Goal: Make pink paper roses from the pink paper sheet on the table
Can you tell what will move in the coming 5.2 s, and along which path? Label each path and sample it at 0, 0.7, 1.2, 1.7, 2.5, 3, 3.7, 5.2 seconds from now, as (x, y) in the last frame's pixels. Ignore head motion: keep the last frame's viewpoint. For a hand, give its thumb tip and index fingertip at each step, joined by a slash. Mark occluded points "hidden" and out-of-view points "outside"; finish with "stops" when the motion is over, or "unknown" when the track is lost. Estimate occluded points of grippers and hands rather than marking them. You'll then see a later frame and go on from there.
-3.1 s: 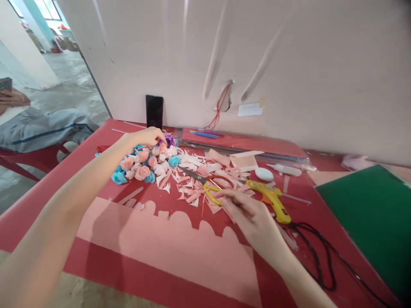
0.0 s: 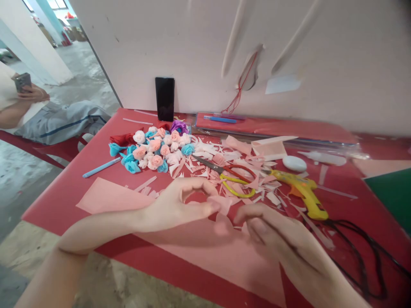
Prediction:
thin wire stem: hidden (225, 222) (233, 225) (236, 227) (239, 202) (238, 210) (237, 220) (239, 222)
pink paper petal: (221, 204) (221, 214) (221, 220) (225, 222) (228, 199) (228, 210) (225, 215) (225, 213)
left hand: (220, 205)/(215, 208) (215, 216)/(216, 221) (217, 216)/(215, 227) (221, 209)/(207, 221) (213, 186)/(203, 193) (224, 208)/(230, 212) (232, 213)/(232, 220) (225, 214)/(232, 219)
right hand: (255, 215)/(238, 222) (239, 226)/(223, 224) (233, 226)/(211, 223) (234, 224)/(224, 233) (233, 203)/(229, 215) (232, 211)/(227, 228) (229, 219)/(241, 244) (236, 218)/(238, 239)

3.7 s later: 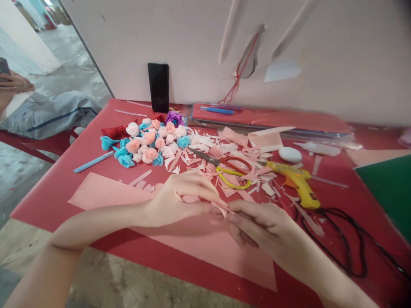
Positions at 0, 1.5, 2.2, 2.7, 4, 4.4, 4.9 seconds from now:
thin wire stem: (232, 213) (235, 215) (234, 217) (236, 213) (241, 228) (239, 219) (239, 219)
left hand: (227, 207)/(228, 213) (220, 207)/(228, 212) (222, 213)/(231, 215) (221, 206)/(222, 211) (209, 199)/(216, 205) (219, 203)/(218, 202) (218, 210)/(220, 215)
right hand: (225, 212)/(236, 237) (232, 211)/(233, 232) (231, 217)/(222, 212) (229, 209)/(226, 218) (222, 212)/(228, 219) (228, 215)/(228, 226) (227, 219)/(231, 232)

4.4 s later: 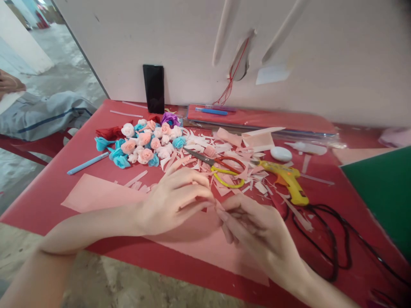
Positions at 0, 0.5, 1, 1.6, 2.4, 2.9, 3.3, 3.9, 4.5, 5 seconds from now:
pink paper petal: (218, 206) (214, 210) (216, 208) (213, 200) (217, 209) (213, 209) (209, 209) (212, 213) stops
left hand: (211, 201)/(211, 200) (211, 208)/(213, 213) (210, 206)/(215, 213) (211, 197)/(211, 207) (215, 212)/(218, 213) (213, 212)/(208, 216) (206, 213)/(202, 217) (211, 213)/(209, 219) (211, 209)/(207, 215) (214, 212)/(206, 216)
right hand: (220, 213)/(220, 223) (220, 216)/(223, 229) (216, 213)/(215, 217) (227, 202)/(221, 213) (217, 212)/(220, 222) (218, 212)/(215, 224) (217, 217)/(213, 229) (223, 218)/(221, 230) (225, 214)/(218, 222) (224, 215)/(218, 223)

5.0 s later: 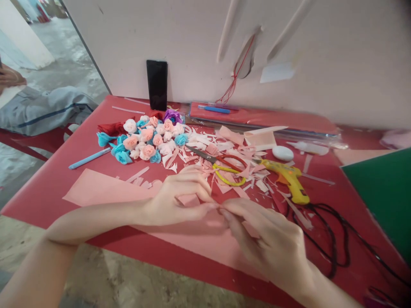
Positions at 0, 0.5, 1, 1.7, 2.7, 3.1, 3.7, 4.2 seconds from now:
left hand: (218, 206)/(210, 209) (216, 204)/(223, 206) (219, 207)/(218, 211) (216, 210)/(206, 215) (219, 204)/(220, 207) (218, 205)/(214, 210) (218, 206)/(219, 200) (215, 204)/(219, 206)
right hand: (228, 209)/(222, 216) (232, 206)/(227, 217) (225, 209)/(223, 223) (233, 217)/(219, 219) (227, 206)/(224, 225) (228, 210)/(220, 212) (232, 207)/(223, 215) (228, 207)/(224, 221)

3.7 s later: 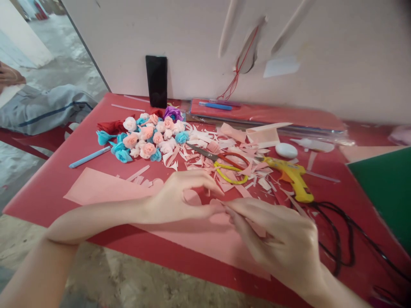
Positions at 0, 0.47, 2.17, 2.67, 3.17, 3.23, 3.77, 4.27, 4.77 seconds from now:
thin wire stem: (234, 212) (232, 210) hidden (230, 202) (238, 200) (238, 200) (239, 214) (240, 220) (235, 216)
pink paper petal: (191, 197) (191, 197) (190, 199) (228, 181) (239, 191) (240, 191) (232, 180) (239, 191) (235, 189)
left hand: (219, 205)/(220, 199) (216, 203)/(220, 205) (178, 187)/(182, 189) (230, 183)/(226, 179) (240, 190)/(247, 200) (237, 187)/(247, 199) (228, 173)/(234, 183) (239, 192)/(245, 196) (235, 194)/(233, 187)

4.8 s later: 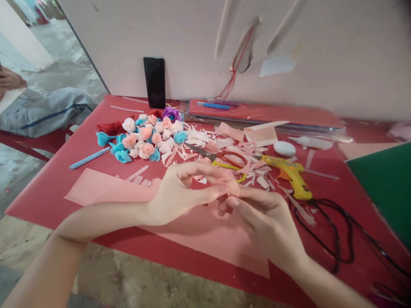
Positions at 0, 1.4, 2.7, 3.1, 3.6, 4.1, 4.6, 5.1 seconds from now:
thin wire stem: (229, 212) (226, 220) (226, 221) (231, 226) (260, 242) (266, 256) (242, 207) (234, 204)
pink paper petal: (229, 186) (229, 189) (231, 192) (230, 195) (246, 198) (234, 203) (230, 194) (219, 195)
left hand: (229, 190)/(226, 183) (230, 192)/(224, 188) (227, 192)/(224, 193) (229, 198)/(229, 195) (225, 176)/(238, 178) (238, 208)/(241, 205) (230, 199)/(236, 199) (220, 196)/(218, 201)
right hand: (221, 195)/(222, 208) (222, 200)/(218, 212) (221, 200)/(218, 214) (225, 204)/(224, 223) (236, 208)/(241, 224) (231, 208)/(233, 223) (225, 202)/(222, 217) (224, 201)/(220, 214)

